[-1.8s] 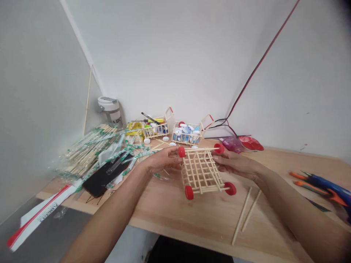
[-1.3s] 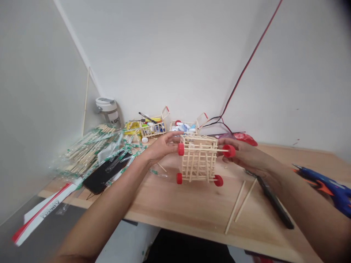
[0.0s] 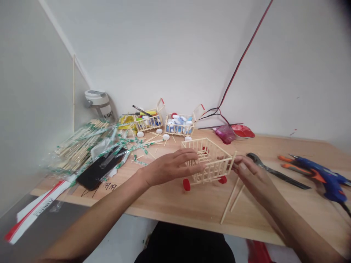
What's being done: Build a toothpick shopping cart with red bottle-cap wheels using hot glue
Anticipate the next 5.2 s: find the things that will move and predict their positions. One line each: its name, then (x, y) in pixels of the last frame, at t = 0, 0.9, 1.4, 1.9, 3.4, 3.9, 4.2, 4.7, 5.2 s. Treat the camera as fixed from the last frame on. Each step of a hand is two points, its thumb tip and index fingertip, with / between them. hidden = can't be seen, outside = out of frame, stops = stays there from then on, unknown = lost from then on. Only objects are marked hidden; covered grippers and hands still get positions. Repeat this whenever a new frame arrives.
wooden stick cart with red wheels: (207, 162) (203, 162) (200, 162) (200, 164) (203, 164) (208, 164) (208, 164) (203, 168) (204, 168)
left hand: (186, 169)/(204, 172) (188, 177)/(205, 174) (175, 156)/(183, 142) (173, 166)/(176, 155) (186, 195)/(186, 189) (179, 168)/(179, 153) (181, 167)/(182, 163) (183, 169)/(182, 170) (182, 169)/(182, 169)
right hand: (236, 165)/(228, 163) (236, 162)/(232, 154) (228, 159)/(229, 164) (227, 162)/(227, 166) (232, 164)/(231, 161) (238, 160)/(236, 153) (231, 158)/(222, 155) (185, 161)/(203, 165) (191, 158)/(204, 164)

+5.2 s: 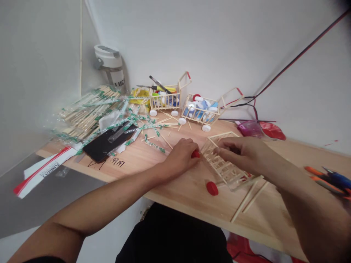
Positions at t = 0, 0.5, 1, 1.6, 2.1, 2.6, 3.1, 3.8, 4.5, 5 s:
left hand: (197, 159)/(197, 159) (197, 158)/(197, 159) (197, 156)/(197, 157) (196, 154)/(197, 156) (194, 152)/(200, 140) (193, 146)/(203, 139) (204, 165)/(211, 153) (187, 156)/(194, 151) (228, 248)/(239, 239) (227, 246)/(225, 247)
right hand: (215, 150)/(229, 160) (219, 149)/(230, 160) (263, 145)/(253, 143) (249, 183)/(247, 174) (254, 185)/(254, 167) (270, 176)/(267, 164) (279, 182)/(277, 173) (321, 192)/(316, 174) outside/(237, 253) outside/(240, 262)

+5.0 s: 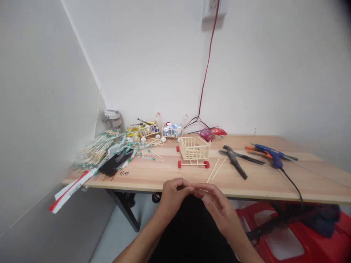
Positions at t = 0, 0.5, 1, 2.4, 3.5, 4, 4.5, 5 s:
wooden stick cart with red wheels: (194, 150) (194, 150) (194, 150) (197, 147) (194, 144) (194, 144) (194, 144) (199, 140)
left hand: (193, 188)/(194, 191) (171, 170)/(171, 180) (174, 154)/(177, 146) (193, 147)/(196, 140) (210, 163)/(210, 168) (172, 151)/(176, 151) (173, 158)/(175, 161) (171, 159)/(174, 160)
right hand: (204, 197)/(197, 188) (211, 178)/(206, 182) (213, 147)/(212, 144) unknown

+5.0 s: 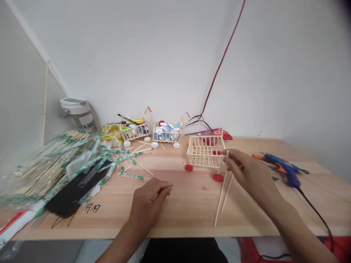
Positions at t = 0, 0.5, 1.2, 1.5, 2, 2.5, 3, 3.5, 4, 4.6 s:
wooden stick cart with red wheels: (206, 153) (203, 145) stops
long wooden stick: (220, 199) (220, 199) (220, 199) (220, 199) (224, 186) (210, 183) (201, 184) (198, 183) (200, 177) (193, 174)
wooden stick: (227, 194) (227, 194) (227, 194) (227, 194) (232, 185) (220, 194) (202, 196) (199, 188) (190, 178) (180, 167)
left hand: (167, 188)/(172, 190) (168, 188)/(172, 192) (171, 185)/(164, 200) (182, 184)/(179, 192) (227, 227)/(223, 219) (197, 199)/(198, 206) (186, 192)/(190, 194) (179, 182)/(184, 186) (178, 177)/(182, 182) (182, 162)/(178, 165)
right hand: (226, 159)/(222, 156) (224, 143)/(220, 142) (226, 139)/(220, 139) (239, 141)/(234, 138) (243, 180)/(236, 179) (235, 182)/(228, 178) (214, 197)/(210, 194) (212, 190)/(212, 194) (209, 181)/(205, 183) (190, 178)/(194, 187)

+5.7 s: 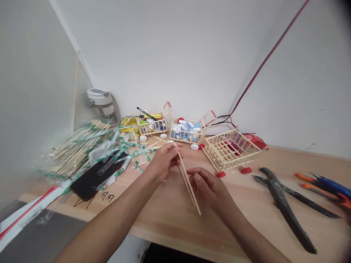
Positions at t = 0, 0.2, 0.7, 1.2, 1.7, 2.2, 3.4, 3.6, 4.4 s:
long wooden stick: (188, 180) (191, 183) (197, 181) (202, 176) (206, 169) (246, 185) (254, 133) (253, 132) (256, 135)
left hand: (183, 147)/(182, 146) (186, 151)/(187, 149) (182, 148)/(183, 153) (186, 174)/(186, 178) (202, 180)/(201, 182) (201, 171)/(204, 172) (231, 125)/(240, 128) (232, 126)/(240, 129) (241, 123)/(241, 128)
right hand: (193, 175)/(186, 176) (188, 178)/(187, 185) (192, 177)/(190, 186) (199, 172)/(197, 181) (204, 169)/(201, 172) (239, 186)/(232, 182) (273, 144)/(266, 143) (271, 144)/(264, 142) (273, 144)/(270, 151)

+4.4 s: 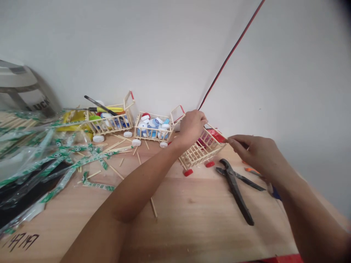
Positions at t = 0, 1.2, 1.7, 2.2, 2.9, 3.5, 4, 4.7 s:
long wooden stick: (218, 132) (216, 134) (216, 133) (216, 133) (234, 139) (212, 192) (170, 205) (168, 191)
left hand: (206, 120)/(206, 125) (205, 122)/(204, 126) (198, 125)/(204, 124) (197, 125)/(204, 124) (211, 123)/(223, 120) (214, 194)/(208, 195) (169, 211)/(165, 216) (147, 196)/(153, 202)
right hand: (231, 141)/(228, 147) (228, 146)/(231, 150) (229, 146)/(232, 151) (229, 147)/(232, 151) (246, 153)/(252, 164) (221, 202)/(228, 215) (178, 215)/(180, 222) (248, 193)/(251, 181)

